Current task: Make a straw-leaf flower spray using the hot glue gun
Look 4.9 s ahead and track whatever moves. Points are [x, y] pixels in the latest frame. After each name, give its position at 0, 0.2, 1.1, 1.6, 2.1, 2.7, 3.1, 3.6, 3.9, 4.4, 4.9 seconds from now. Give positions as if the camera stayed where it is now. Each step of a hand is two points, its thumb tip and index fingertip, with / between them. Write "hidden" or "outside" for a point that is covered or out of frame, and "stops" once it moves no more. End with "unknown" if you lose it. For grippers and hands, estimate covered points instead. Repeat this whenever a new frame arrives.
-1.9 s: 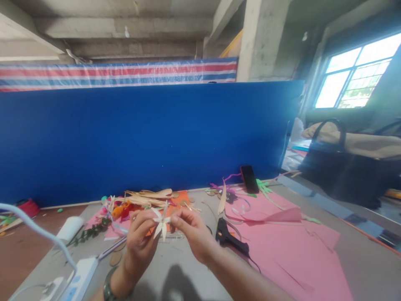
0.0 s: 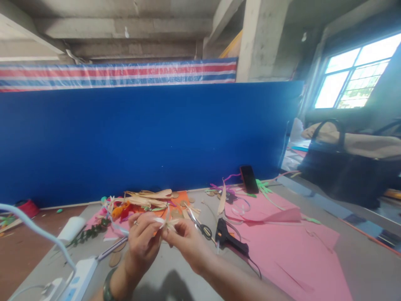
single straw flower: [166, 223] [164, 222] [172, 228] [172, 229] [169, 226] [166, 224] [173, 227] [176, 234] [176, 236] [180, 242] [179, 241]
left hand: [158, 226]/[164, 228] [158, 224]/[162, 229] [164, 227]/[169, 231] [165, 228]/[169, 233] [163, 227]/[167, 232] [162, 226]/[164, 234] [168, 230]/[172, 233] [173, 233]/[177, 236] [175, 235]/[178, 237] [176, 236]/[183, 239] [173, 238]/[182, 238]
right hand: [160, 230]/[174, 243] [161, 237]/[174, 232] [172, 220]/[176, 221] [173, 221]/[179, 222] [173, 214]/[178, 224] [170, 221]/[178, 227] [173, 219]/[176, 218] [173, 223]/[177, 222] [177, 233]/[179, 222] [176, 228]/[187, 231] [173, 227]/[181, 230]

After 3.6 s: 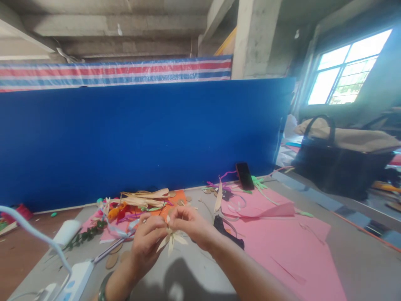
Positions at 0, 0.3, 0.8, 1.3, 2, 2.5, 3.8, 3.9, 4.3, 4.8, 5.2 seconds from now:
single straw flower: [171, 233] [171, 235] [175, 241] [173, 241] [169, 233] [168, 230] [162, 208] [169, 198] stops
straw flower spray on light blue stem: [107, 215] [107, 215] [107, 215] [107, 215] [107, 215] [107, 215] [107, 215] [107, 215] [100, 212] [120, 201] [141, 189]
left hand: [168, 232]/[172, 236] [170, 234]/[174, 236] [171, 236]/[178, 238] [168, 237]/[177, 237] [162, 236]/[167, 237] [166, 231]/[168, 233] [166, 214]/[163, 211] [163, 210]/[160, 204] [111, 213]/[107, 212] unknown
right hand: [168, 223]/[172, 221] [171, 232]/[173, 221] [170, 227]/[181, 230] [167, 227]/[175, 229] [169, 220]/[172, 221] [168, 213]/[172, 220] [166, 215]/[169, 219] [169, 210]/[172, 214] [167, 211]/[170, 215] [164, 214]/[169, 219] [166, 215]/[168, 219]

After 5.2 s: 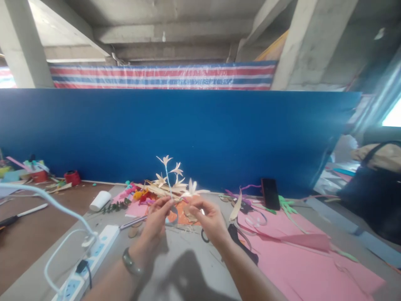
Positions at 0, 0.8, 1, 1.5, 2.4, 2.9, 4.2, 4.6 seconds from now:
single straw flower: [191, 192] [199, 198] [206, 195] [224, 183] [174, 186] [194, 203] stops
straw flower spray on light blue stem: [169, 178] [178, 184] [177, 187] [183, 177] [174, 173] [192, 187] [186, 188] [185, 189]
left hand: [173, 199]/[172, 197] [173, 208]/[172, 205] [175, 207]/[174, 205] [188, 196]/[186, 198] [176, 193]/[173, 193] [190, 205]/[187, 204] [187, 202]/[188, 198] [190, 204]/[189, 201]
right hand: [188, 204]/[190, 209] [191, 206]/[192, 210] [197, 203]/[196, 207] [209, 193]/[210, 196] [202, 217]/[201, 217] [190, 203]/[191, 201] [190, 201]/[190, 199] [187, 206]/[187, 203]

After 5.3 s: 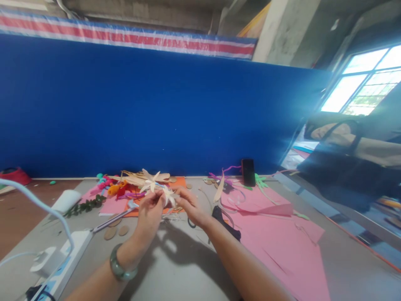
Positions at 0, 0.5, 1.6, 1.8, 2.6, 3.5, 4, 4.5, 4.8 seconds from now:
single straw flower: [168, 195] [167, 196] [161, 189] [163, 188] [177, 194] [181, 196] [175, 197] [171, 191] [169, 189]
straw flower spray on light blue stem: [160, 189] [157, 186] [154, 186] [157, 183] [167, 184] [178, 182] [167, 187] [162, 189] [160, 188]
left hand: [167, 193]/[168, 195] [168, 189]/[167, 194] [171, 195]/[168, 192] [171, 196]/[170, 191] [176, 199]/[174, 195] [175, 198]/[179, 191] [167, 197]/[171, 191] [165, 195]/[164, 191] [163, 194]/[161, 190]
right hand: [175, 198]/[176, 203] [175, 192]/[171, 200] [175, 192]/[176, 202] [176, 190]/[176, 199] [176, 193]/[177, 195] [181, 183]/[176, 190] [174, 194]/[174, 198] [172, 195]/[170, 202] [170, 197]/[170, 196]

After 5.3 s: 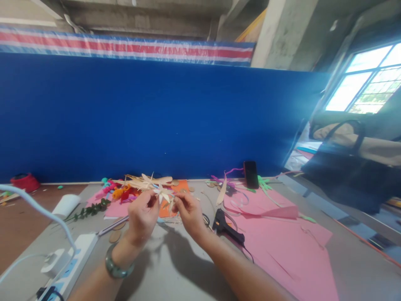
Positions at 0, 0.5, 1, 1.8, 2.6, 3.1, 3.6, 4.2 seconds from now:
straw flower spray on light blue stem: [157, 189] [158, 189] [171, 183] [175, 181] [165, 182] [166, 177] [169, 175] [181, 192]
left hand: [159, 196]/[160, 196] [158, 192]/[158, 196] [162, 193]/[160, 187] [177, 198]/[177, 195] [169, 194]/[167, 198] [172, 198]/[171, 197] [172, 197]/[171, 198] [179, 205]/[176, 205]
right hand: [175, 197]/[173, 198] [173, 200]/[171, 200] [177, 194]/[176, 197] [179, 193]/[181, 195] [169, 204]/[172, 202] [171, 200]/[171, 202] [170, 201]/[169, 205] [187, 191]/[190, 187]

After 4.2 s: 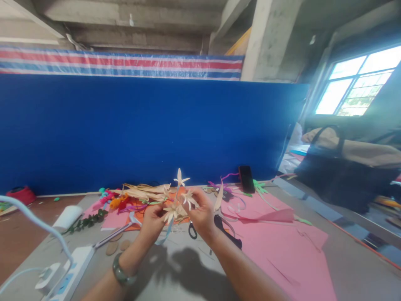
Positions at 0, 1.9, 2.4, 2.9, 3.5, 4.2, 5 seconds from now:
straw flower spray on light blue stem: [177, 199] [176, 208] [172, 210] [172, 209] [173, 209] [174, 213] [172, 211]
left hand: [175, 212]/[173, 212] [174, 212]/[177, 207] [175, 208]/[176, 206] [174, 206]/[177, 203] [175, 209]/[178, 204] [179, 214]/[177, 207] unknown
right hand: [182, 198]/[185, 194] [181, 195]/[181, 202] [179, 199]/[179, 205] [184, 195]/[182, 196] [184, 196]/[183, 197] [183, 200]/[179, 202] [186, 191]/[181, 188]

